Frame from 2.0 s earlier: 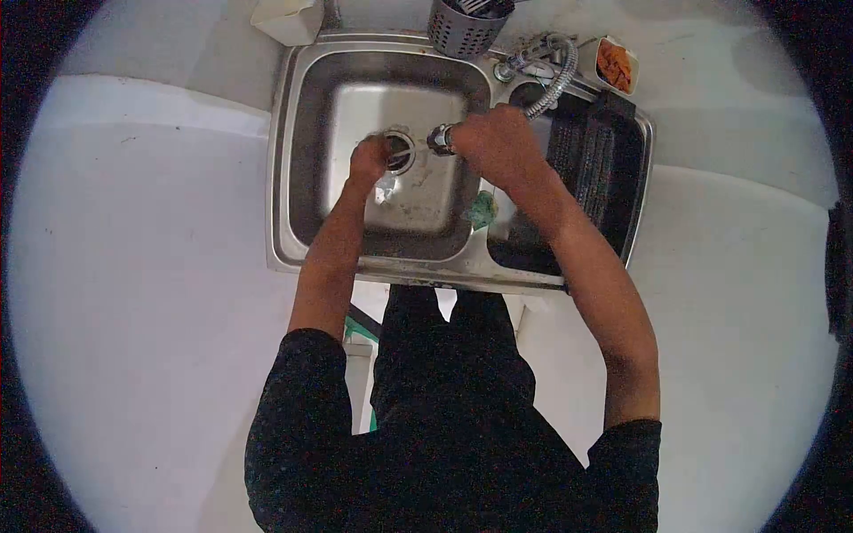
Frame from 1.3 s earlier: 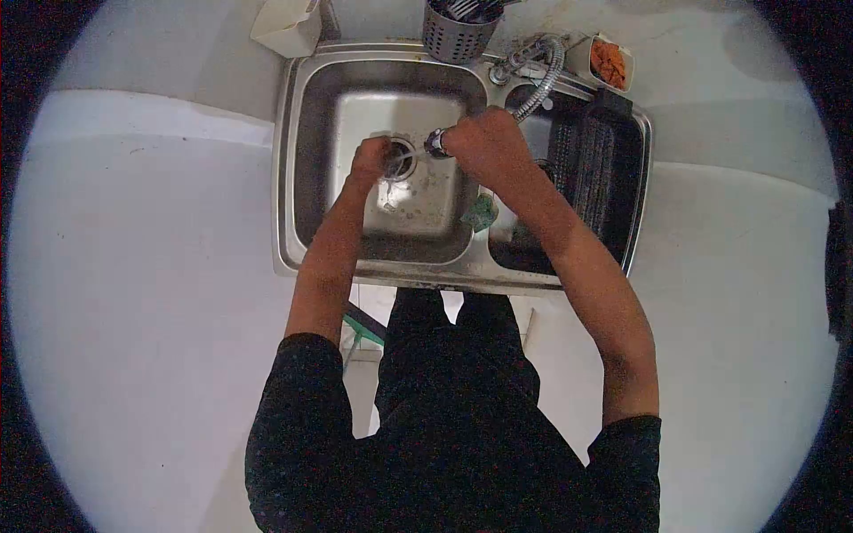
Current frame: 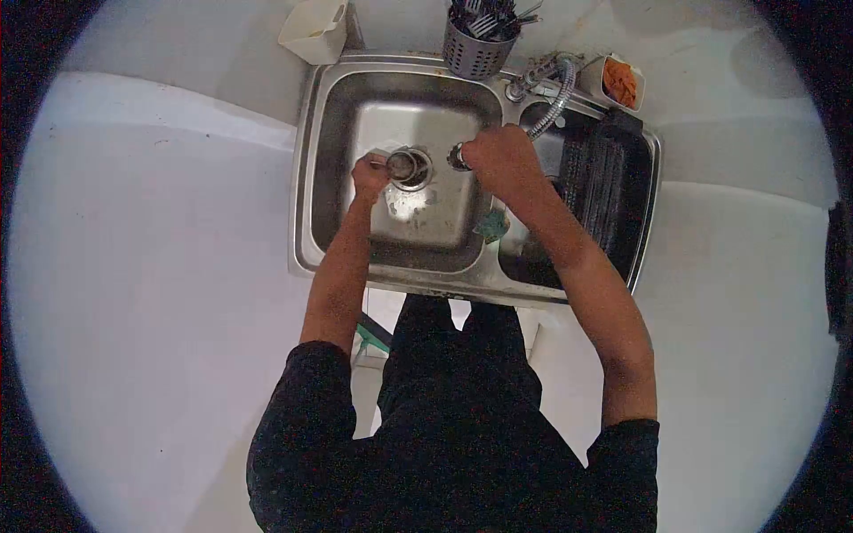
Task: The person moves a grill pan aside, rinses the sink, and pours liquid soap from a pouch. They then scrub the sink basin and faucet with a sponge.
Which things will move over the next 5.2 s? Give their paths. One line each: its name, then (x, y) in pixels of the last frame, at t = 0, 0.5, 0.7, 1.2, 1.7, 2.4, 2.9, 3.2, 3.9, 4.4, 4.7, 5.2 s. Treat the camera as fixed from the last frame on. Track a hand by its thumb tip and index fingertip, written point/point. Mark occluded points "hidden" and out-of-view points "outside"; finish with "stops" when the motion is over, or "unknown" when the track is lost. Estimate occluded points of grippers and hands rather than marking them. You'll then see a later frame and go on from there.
chrome flexible faucet with spray head: (461, 157) (459, 158) (460, 159) (459, 159) (454, 163) (507, 208) (507, 208) (488, 196) (416, 134) (420, 141) (425, 137) (422, 80)
round metal drain strainer: (400, 165) (424, 168) (415, 160) (408, 167) stops
left hand: (387, 165)/(384, 161) (432, 171)/(429, 164) (429, 164)/(416, 158) (400, 169)/(392, 170) (401, 168)/(392, 171) (436, 188)/(443, 189) (462, 203)/(453, 189) (506, 217)/(497, 182) (423, 161)/(426, 118) (429, 172)/(428, 122) (425, 161)/(427, 117) (419, 94)/(436, 62)
right hand: (479, 160)/(479, 160) (479, 159)/(480, 158) (480, 161)/(483, 161) (481, 163)/(482, 164) (478, 167)/(476, 159) (447, 184)/(439, 186) (463, 223)/(458, 209) (504, 189)/(501, 179) (477, 200)/(473, 197) (470, 185)/(466, 181) (464, 182)/(461, 180) (496, 165)/(492, 161)

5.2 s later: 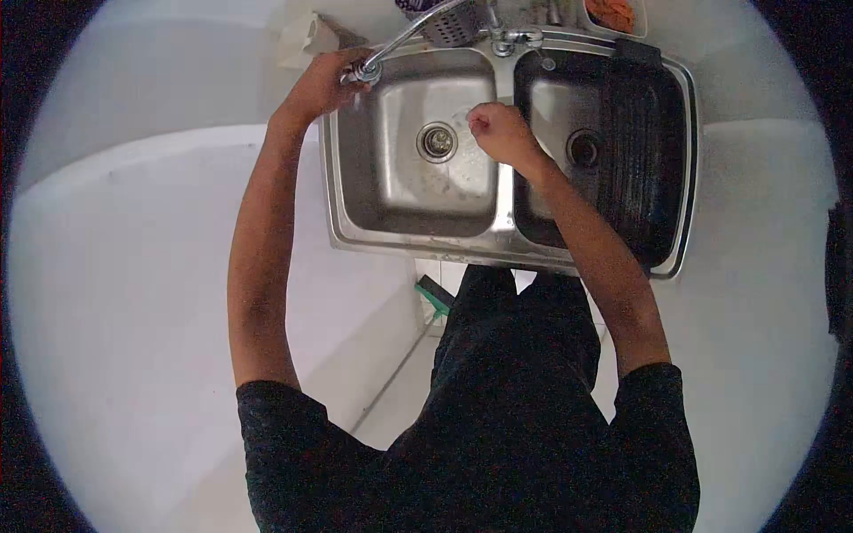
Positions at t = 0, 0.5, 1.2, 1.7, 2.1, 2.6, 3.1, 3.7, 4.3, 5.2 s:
chrome flexible faucet with spray head: (363, 73) (421, 60) (406, 71) (409, 94) (409, 102) (409, 109) (415, 122) stops
Mama dish soap pouch: hidden hidden hidden hidden hidden hidden hidden hidden (652, 299) (641, 252)
chrome tap lever: (542, 55) (542, 55) (542, 55) (542, 55) (515, 36) (522, 25) (508, 25) stops
left hand: (367, 84)/(373, 52) (426, 76)/(429, 45) (405, 89)/(415, 56) (414, 110)/(418, 77) (420, 117)/(421, 84) (424, 124)/(418, 90) (430, 157)/(423, 135) (382, 156)/(393, 154) (532, 246)/(528, 236) (581, 226)/(575, 221)
right hand: (475, 126)/(472, 123) (448, 117)/(444, 106) (440, 100)/(438, 95) (509, 82)/(515, 75) (530, 41)/(532, 33) (540, 9)/(536, 12) (525, 114)/(533, 102) (446, 162)/(454, 155) (670, 342)/(672, 338) (629, 270)/(634, 266)

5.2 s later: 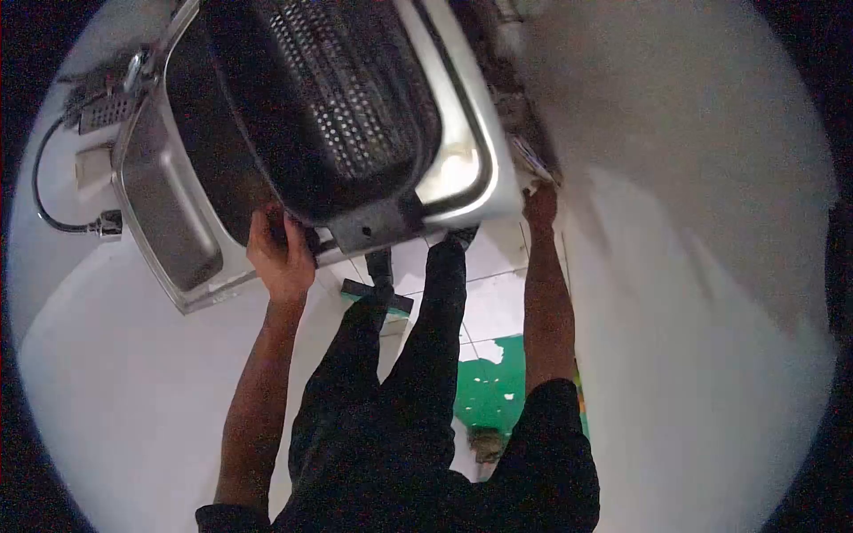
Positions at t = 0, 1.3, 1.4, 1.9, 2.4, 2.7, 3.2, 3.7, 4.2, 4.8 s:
Mama dish soap pouch: (536, 161) (507, 199) (504, 203) (270, 432) (106, 335) (115, 349) (118, 318) stops
left hand: (287, 214)/(286, 209) (289, 227)/(275, 214) (289, 226)/(275, 214) (210, 300)/(227, 279) (114, 334)/(121, 305) (116, 346)/(124, 318) (126, 331)/(137, 292) (125, 352)/(135, 316) (130, 351)/(136, 312) (132, 351)/(140, 306)
right hand: (526, 192)/(533, 184) (519, 202)/(519, 189) (510, 217)/(508, 205) (263, 455)/(252, 446) (62, 388)/(60, 384) (59, 404)/(53, 390) (56, 368)/(46, 350) (56, 355)/(47, 332) (58, 354)/(50, 337) (61, 359)/(55, 342)

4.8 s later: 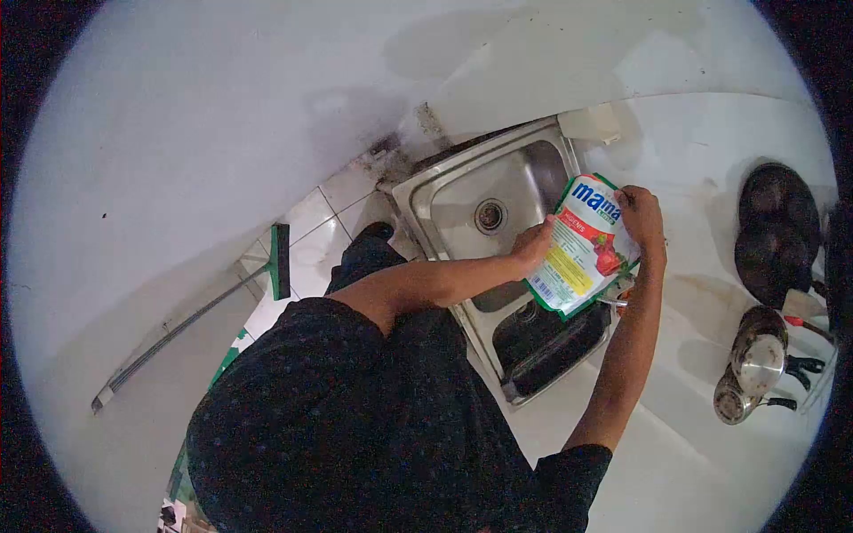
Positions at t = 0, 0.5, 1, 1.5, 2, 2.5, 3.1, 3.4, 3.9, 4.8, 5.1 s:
Mama dish soap pouch: (581, 248) (583, 247) (583, 248) (585, 248) (585, 247) (586, 254) (581, 252) (585, 223) (620, 196) (594, 270) (545, 280)
left hand: (551, 216)/(554, 232) (550, 218)/(556, 237) (549, 220)/(557, 240) (550, 221)/(557, 242) (548, 227)/(554, 244) (552, 231)/(558, 240) (552, 221)/(554, 238) (568, 189)/(557, 206) (548, 172)/(542, 182) (571, 245)/(561, 248) (555, 275)/(542, 282)
right hand: (618, 193)/(622, 197) (615, 189)/(618, 192) (614, 189)/(619, 191) (613, 185)/(619, 189) (609, 186)/(613, 189) (611, 187)/(617, 186) (633, 192)/(637, 197) (650, 196)/(650, 205) (642, 216)/(647, 217) (593, 272)/(589, 275) (551, 281)/(547, 286)

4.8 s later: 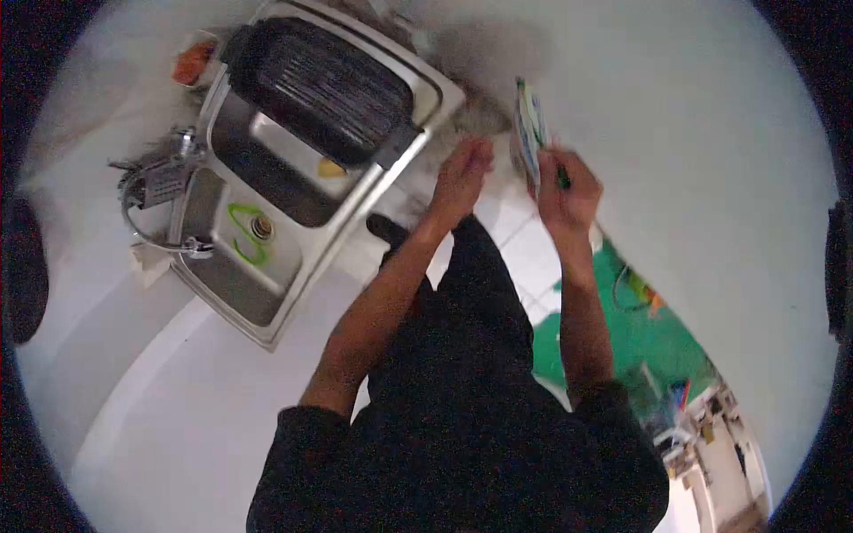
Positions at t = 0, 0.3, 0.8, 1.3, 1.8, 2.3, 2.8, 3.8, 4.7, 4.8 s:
yellow and green sponge: (331, 168) (331, 168) (331, 168) (331, 168) (331, 168) (334, 159) (284, 203) (235, 221) (231, 263) (208, 253)
Mama dish soap pouch: (532, 133) (524, 124) (483, 116) (483, 120) (458, 140) hidden hidden hidden hidden hidden
left hand: (483, 149)/(485, 151) (520, 122)/(527, 131) (471, 165)/(474, 172) (454, 206)/(454, 208) (417, 235)/(412, 226) (255, 320)/(257, 315) (222, 335)/(221, 331) (209, 334)/(211, 333) stops
right hand: (541, 155)/(545, 157) (529, 124)/(534, 125) (484, 123)/(488, 123) (479, 130)/(486, 124) (508, 170)/(510, 163) (332, 168)/(332, 157) (278, 200)/(278, 198) (228, 218)/(231, 209) (238, 266)/(234, 266) (216, 257)/(214, 256)

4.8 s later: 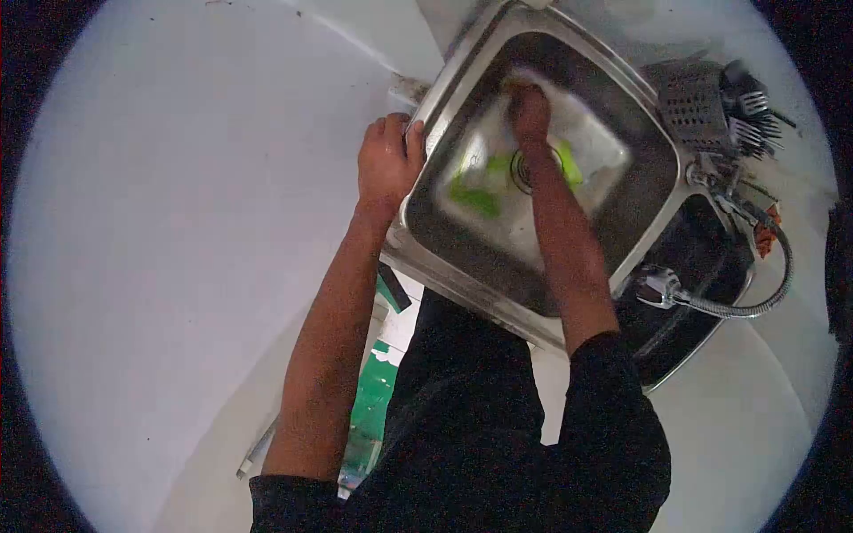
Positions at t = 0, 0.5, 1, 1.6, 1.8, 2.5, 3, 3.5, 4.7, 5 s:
round metal drain strainer: (525, 169) (525, 169) (525, 169) (525, 169) (525, 169) (525, 169) (525, 169) (534, 168) (507, 204) (504, 205)
yellow and green sponge: (516, 87) (460, 215) (482, 176) (524, 147) (527, 197) (567, 167) (549, 178) (531, 176) (559, 216) (506, 217)
right hand: (509, 100)/(506, 92) (466, 221)/(456, 210) (486, 184)/(479, 171) (524, 159)/(523, 147) (526, 195)/(527, 187) (563, 174)/(564, 162) (545, 186)/(544, 175) (521, 181)/(529, 170) (554, 220)/(554, 210) (505, 225)/(503, 214)

